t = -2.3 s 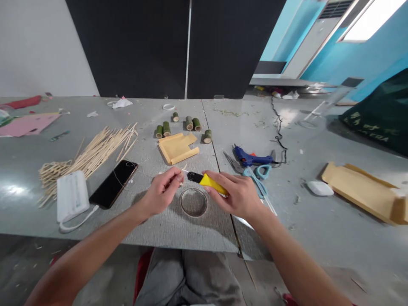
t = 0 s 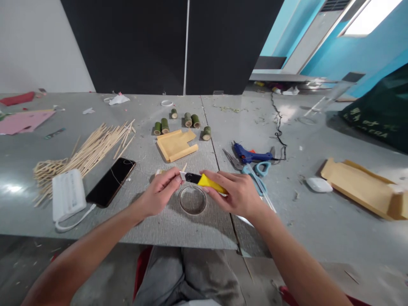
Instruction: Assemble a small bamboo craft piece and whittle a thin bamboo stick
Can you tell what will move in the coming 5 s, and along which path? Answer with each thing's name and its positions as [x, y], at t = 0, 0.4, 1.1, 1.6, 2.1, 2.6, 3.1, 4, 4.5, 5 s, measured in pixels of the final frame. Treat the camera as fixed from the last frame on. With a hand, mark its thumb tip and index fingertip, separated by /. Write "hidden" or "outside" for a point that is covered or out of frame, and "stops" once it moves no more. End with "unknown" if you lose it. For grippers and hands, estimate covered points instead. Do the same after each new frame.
yellow utility knife: [206, 182] [262, 150] [205, 178] [253, 147] [205, 180] [264, 140] [204, 180] [210, 175] [204, 180] [241, 157]
thin bamboo stick: [184, 170] [186, 171] [183, 167] [183, 169] [180, 166] [189, 177] [182, 168] stops
left hand: [181, 176]/[177, 188] [185, 178]/[182, 189] [182, 174]/[174, 185] [182, 174]/[177, 186] [180, 173]/[178, 181] [184, 180]/[181, 189] [182, 175]/[179, 183] [180, 170]/[179, 178] [180, 175]/[179, 181] [181, 174]/[176, 185]
right hand: [204, 188]/[200, 172] [251, 153]/[250, 144] [204, 183]/[203, 170] [246, 148]/[248, 140] [204, 184]/[201, 170] [247, 149]/[247, 145] [204, 184]/[201, 169] [208, 182]/[205, 169] [203, 185]/[200, 171] [239, 160]/[238, 148]

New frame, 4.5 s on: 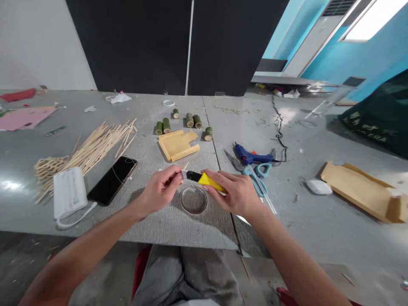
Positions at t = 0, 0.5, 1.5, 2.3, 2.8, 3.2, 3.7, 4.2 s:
yellow utility knife: [206, 180] [243, 158] [206, 177] [206, 181] [225, 167] [206, 180] [218, 174] [206, 181]
right hand: [205, 185]/[201, 171] [241, 161]/[241, 149] [211, 176]/[210, 163] [205, 186]/[202, 173] [225, 170]/[225, 158] [205, 185]/[202, 171] [219, 178]/[217, 164] [205, 187]/[202, 171]

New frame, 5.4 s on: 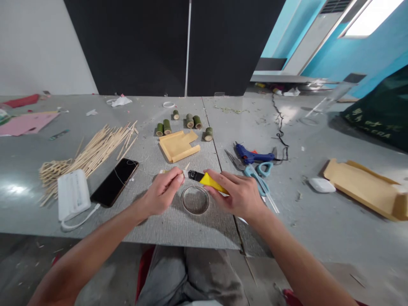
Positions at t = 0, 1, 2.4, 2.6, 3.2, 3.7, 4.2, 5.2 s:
yellow utility knife: [208, 180] [225, 161] [208, 182] [209, 183] [212, 180] [209, 185] [220, 166] [205, 183]
thin bamboo stick: [186, 169] [193, 183] [187, 169] [188, 171] [187, 170] [187, 171] [188, 175] [184, 170]
left hand: [183, 175]/[176, 188] [187, 182]/[180, 196] [184, 175]/[182, 188] [185, 177]/[180, 190] [184, 175]/[178, 188] [184, 178]/[180, 192] [185, 179]/[178, 193] [182, 177]/[178, 189]
right hand: [206, 185]/[205, 171] [223, 169]/[223, 157] [207, 186]/[203, 171] [208, 189]/[203, 174] [213, 185]/[209, 171] [208, 190]/[200, 178] [218, 174]/[216, 161] [205, 189]/[201, 174]

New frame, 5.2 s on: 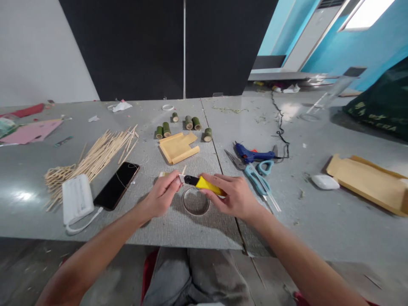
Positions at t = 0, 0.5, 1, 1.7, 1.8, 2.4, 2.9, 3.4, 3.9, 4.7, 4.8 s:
yellow utility knife: [204, 184] [207, 171] [205, 183] [204, 181] [203, 181] [247, 151] [204, 183] [209, 173] [206, 182] [225, 167] [210, 178]
right hand: [204, 190]/[199, 175] [214, 171]/[213, 160] [204, 188]/[200, 174] [203, 187]/[200, 173] [203, 186]/[201, 172] [248, 151]/[245, 146] [203, 188]/[200, 173] [214, 173]/[212, 161] [205, 187]/[201, 173] [225, 172]/[221, 159] [210, 184]/[207, 170]

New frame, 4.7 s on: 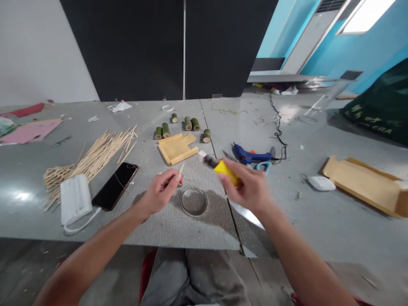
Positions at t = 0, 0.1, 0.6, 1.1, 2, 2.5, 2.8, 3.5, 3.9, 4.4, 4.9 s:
yellow utility knife: [222, 168] [208, 179] [205, 183] [208, 180] [204, 184] [204, 185] [210, 169] [203, 184] [242, 152] [204, 184] [237, 157]
thin bamboo stick: [181, 170] [181, 170] [183, 172] [181, 171] [181, 171] [182, 173] [186, 182] [182, 172] [189, 182] [182, 172] [188, 179]
left hand: [182, 178]/[181, 189] [181, 176]/[179, 186] [181, 180]/[173, 192] [180, 176]/[180, 190] [179, 175]/[179, 190] [179, 179]/[176, 194] [184, 186]/[179, 200] [179, 179]/[175, 191] [184, 183]/[180, 196] [180, 177]/[178, 192] [185, 184]/[181, 200]
right hand: [223, 172]/[219, 160] [208, 185]/[205, 171] [202, 188]/[198, 174] [208, 186]/[201, 169] [203, 189]/[199, 174] [204, 191]/[199, 176] [214, 174]/[212, 162] [203, 189]/[199, 176] [233, 158]/[233, 150] [204, 189]/[198, 174] [231, 161]/[230, 151]

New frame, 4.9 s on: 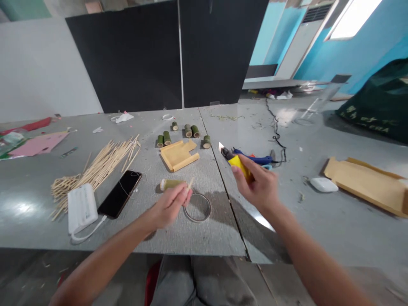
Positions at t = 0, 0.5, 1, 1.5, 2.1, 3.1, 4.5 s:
yellow utility knife: [236, 162] [206, 188] [225, 162] [205, 187] [205, 184] [205, 186] [211, 174]
thin bamboo stick: [190, 184] [183, 177] [192, 186] [185, 176] [185, 173] [185, 175] [184, 181]
left hand: [188, 189]/[183, 205] [182, 183]/[181, 192] [188, 189]/[182, 200] [182, 183]/[180, 192] [182, 180]/[178, 192] [182, 183]/[179, 195] [183, 185]/[177, 199]
right hand: [230, 166]/[229, 157] [206, 193]/[200, 180] [221, 169]/[221, 161] [205, 192]/[201, 178] [205, 188]/[203, 175] [206, 188]/[203, 175] [213, 178]/[212, 167]

